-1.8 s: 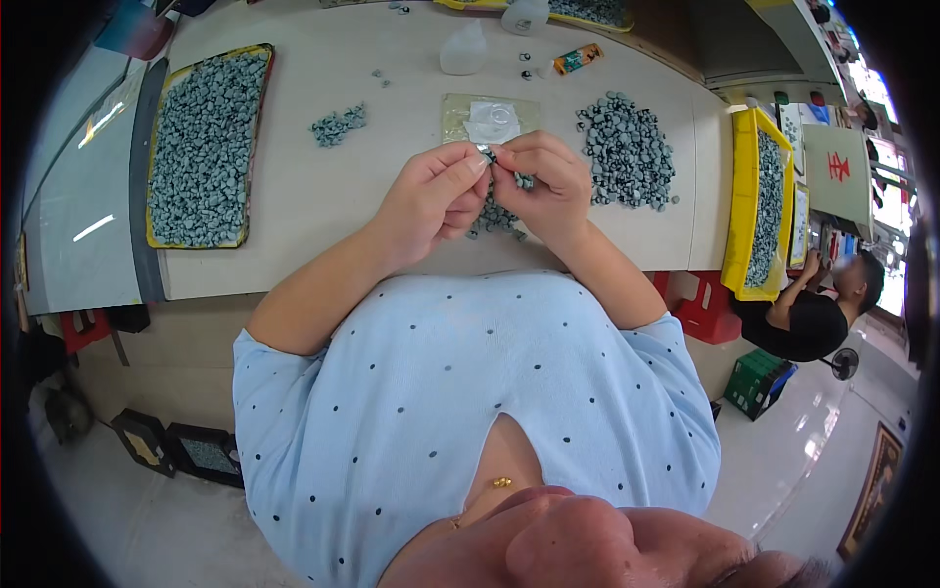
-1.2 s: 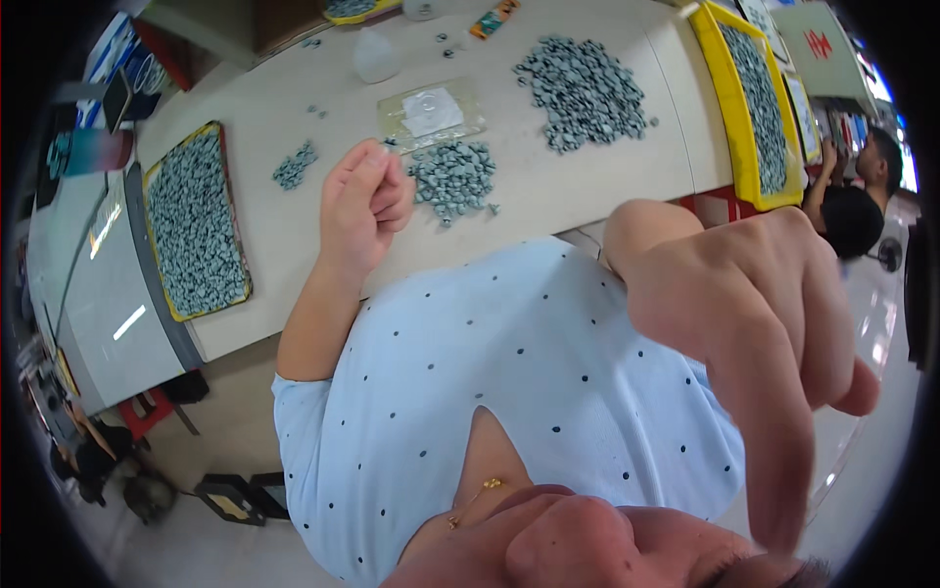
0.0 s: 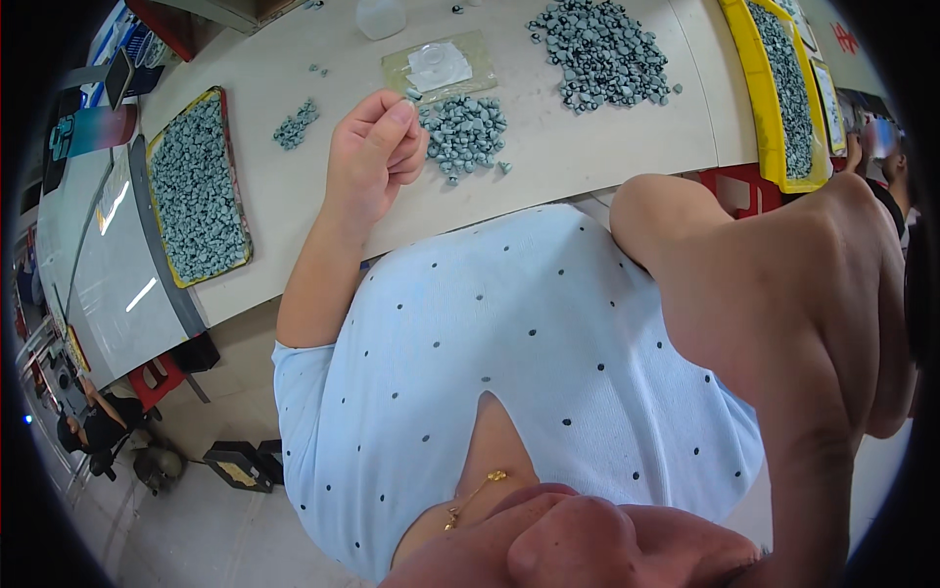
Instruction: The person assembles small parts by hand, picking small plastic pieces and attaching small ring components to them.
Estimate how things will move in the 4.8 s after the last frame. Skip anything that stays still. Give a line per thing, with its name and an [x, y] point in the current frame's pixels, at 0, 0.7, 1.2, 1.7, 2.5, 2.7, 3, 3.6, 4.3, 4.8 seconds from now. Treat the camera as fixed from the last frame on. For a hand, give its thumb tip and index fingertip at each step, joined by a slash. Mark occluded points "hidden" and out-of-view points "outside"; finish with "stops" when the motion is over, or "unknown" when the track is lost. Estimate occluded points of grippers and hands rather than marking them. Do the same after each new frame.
left hand: [403, 106]/[403, 129] [441, 133]/[432, 153] [403, 128]/[413, 120] [405, 114]/[414, 126] [429, 147]/[442, 144] [400, 138]/[411, 135] [381, 136]/[389, 133] [350, 128]/[365, 123] [338, 128]/[359, 134] [329, 126]/[351, 142]

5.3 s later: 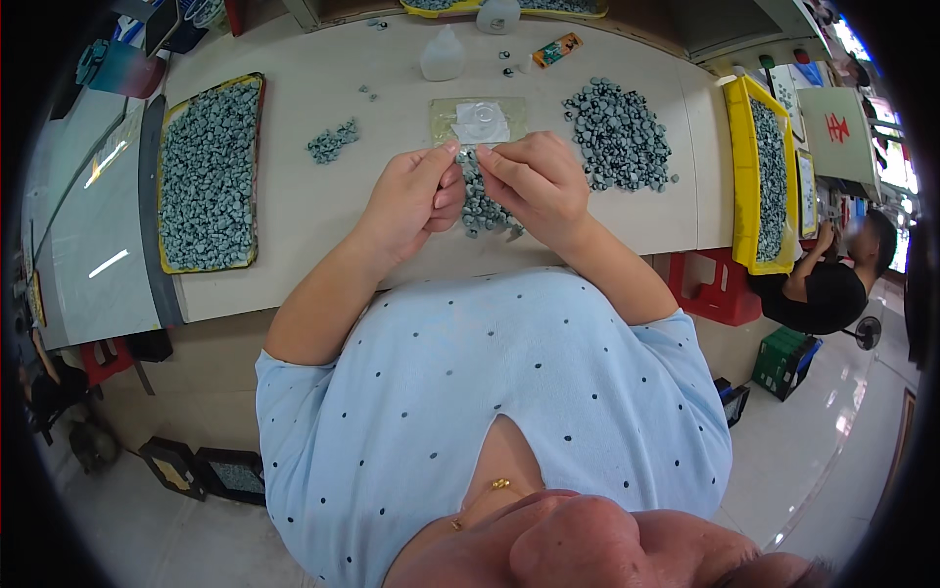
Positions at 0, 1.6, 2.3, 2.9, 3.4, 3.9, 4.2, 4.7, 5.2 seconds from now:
small grey cap with black ring: hidden hidden hidden [479, 155] [484, 130] [489, 108] [487, 112] [483, 118] [450, 144]
left hand: [452, 141]/[442, 181] [461, 152]/[472, 168] [466, 156]/[479, 173] [470, 157]/[476, 169] [458, 150]/[481, 155] [453, 145]/[462, 145] [449, 147]/[465, 139] [442, 142]/[452, 141] [429, 134]/[443, 160]
right hand: [488, 170]/[484, 155] [573, 120]/[568, 105] [497, 180]/[466, 161] [493, 163]/[488, 148] [518, 135]/[505, 113] [508, 134]/[495, 109] [498, 122]/[494, 119] [493, 128]/[492, 128] [468, 157]/[461, 144]

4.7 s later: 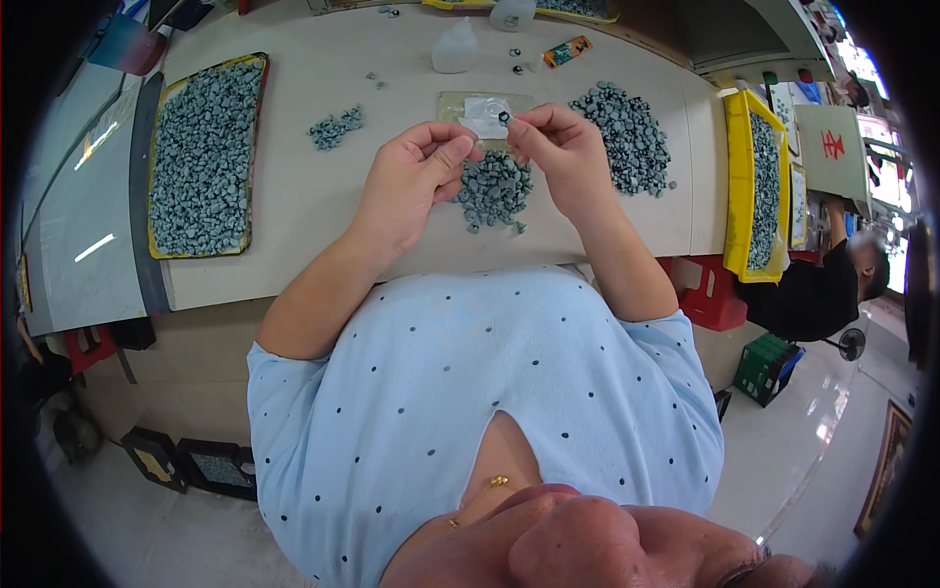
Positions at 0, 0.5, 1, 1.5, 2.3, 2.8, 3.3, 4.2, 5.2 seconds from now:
small grey cap with black ring: [504, 118] [471, 140] [469, 139] [466, 143] hidden hidden hidden hidden hidden
left hand: [463, 137]/[472, 137] [449, 128]/[461, 156] [449, 127]/[462, 151] [453, 133]/[462, 156] [485, 164]/[484, 189] [469, 156]/[478, 154] [476, 152]/[492, 163] [473, 146]/[481, 160] [473, 147]/[484, 158]
right hand: [514, 128]/[511, 128] [487, 155]/[484, 141] [485, 153]/[481, 140] [477, 163]/[475, 151] [594, 107]/[586, 93] [577, 101]/[573, 90] [498, 162]/[495, 145] stops

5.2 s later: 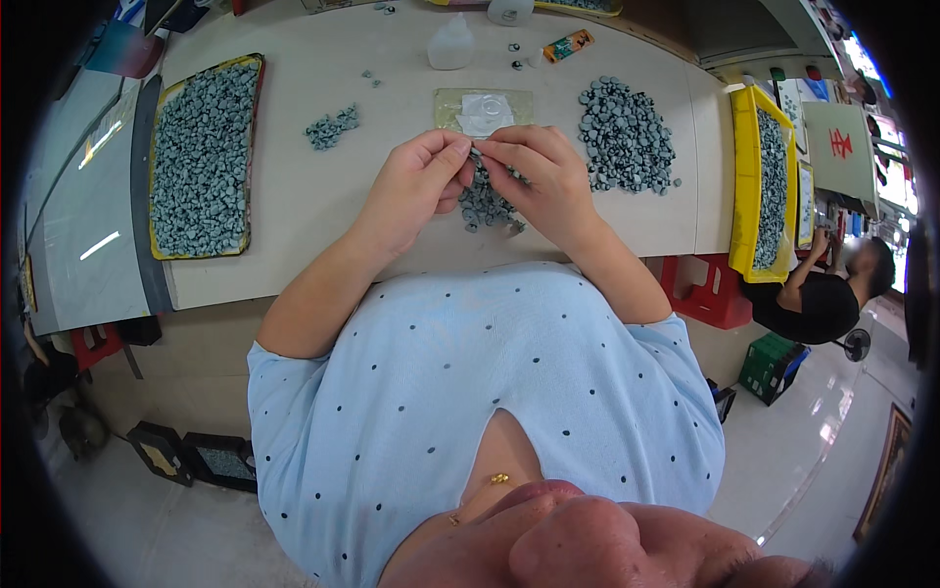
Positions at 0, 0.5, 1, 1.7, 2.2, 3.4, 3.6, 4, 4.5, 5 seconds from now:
small grey cap with black ring: [474, 151] [476, 153] [478, 152] [493, 141] [499, 138] [484, 146] stops
right hand: [493, 163]/[485, 147] [495, 163]/[486, 149] [496, 162]/[488, 148] [506, 153]/[502, 137] [510, 150]/[506, 135] [505, 164]/[495, 148] stops

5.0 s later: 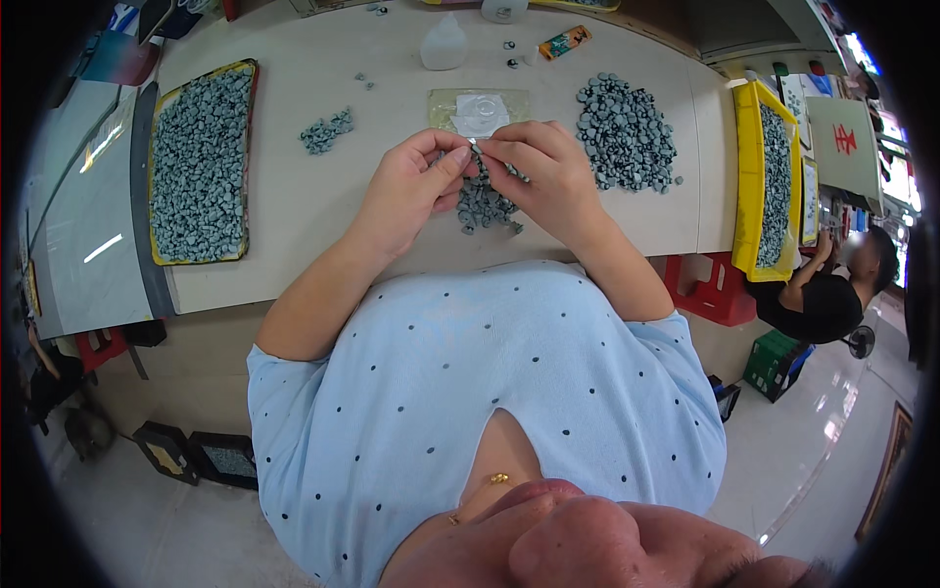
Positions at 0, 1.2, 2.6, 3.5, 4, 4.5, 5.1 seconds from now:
small grey cap with black ring: [474, 146] [473, 147] [479, 147] hidden hidden [485, 129] [468, 146]
left hand: [462, 150]/[470, 152] [459, 144]/[467, 145] [450, 141]/[456, 168] [457, 140]/[460, 166] [455, 144]/[459, 158] [450, 143]/[458, 165] [446, 142]/[443, 177]
right hand: [493, 162]/[487, 147] [492, 161]/[485, 148] [492, 160]/[488, 148] [516, 136]/[499, 113] [510, 132]/[499, 112] [498, 139]/[489, 133] [486, 161]/[480, 146]

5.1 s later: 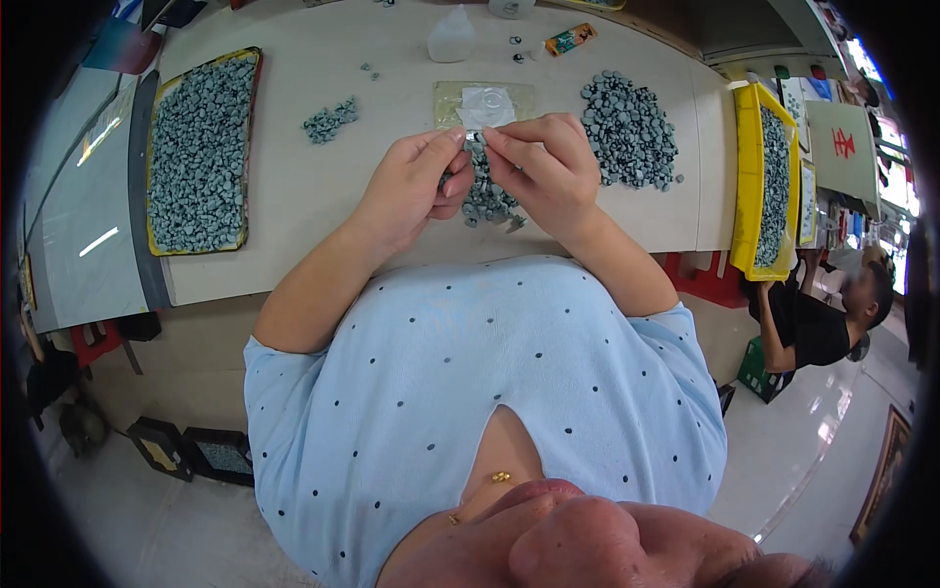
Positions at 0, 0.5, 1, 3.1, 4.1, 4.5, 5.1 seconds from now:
few small grey plastic pieces: [370, 71] [370, 71] [370, 71] [352, 73] hidden hidden [453, 114]
left hand: [456, 130]/[452, 166] [459, 128]/[461, 162] [464, 131]/[471, 158] [344, 74]/[335, 72] [367, 118]/[367, 107] [385, 77]/[381, 82] [459, 98]/[485, 92]
right hand: [495, 151]/[492, 136] [485, 162]/[484, 146] [488, 150]/[486, 137] [644, 223]/[641, 216] [631, 210]/[622, 203] [657, 192]/[654, 179] [596, 151]/[629, 110]

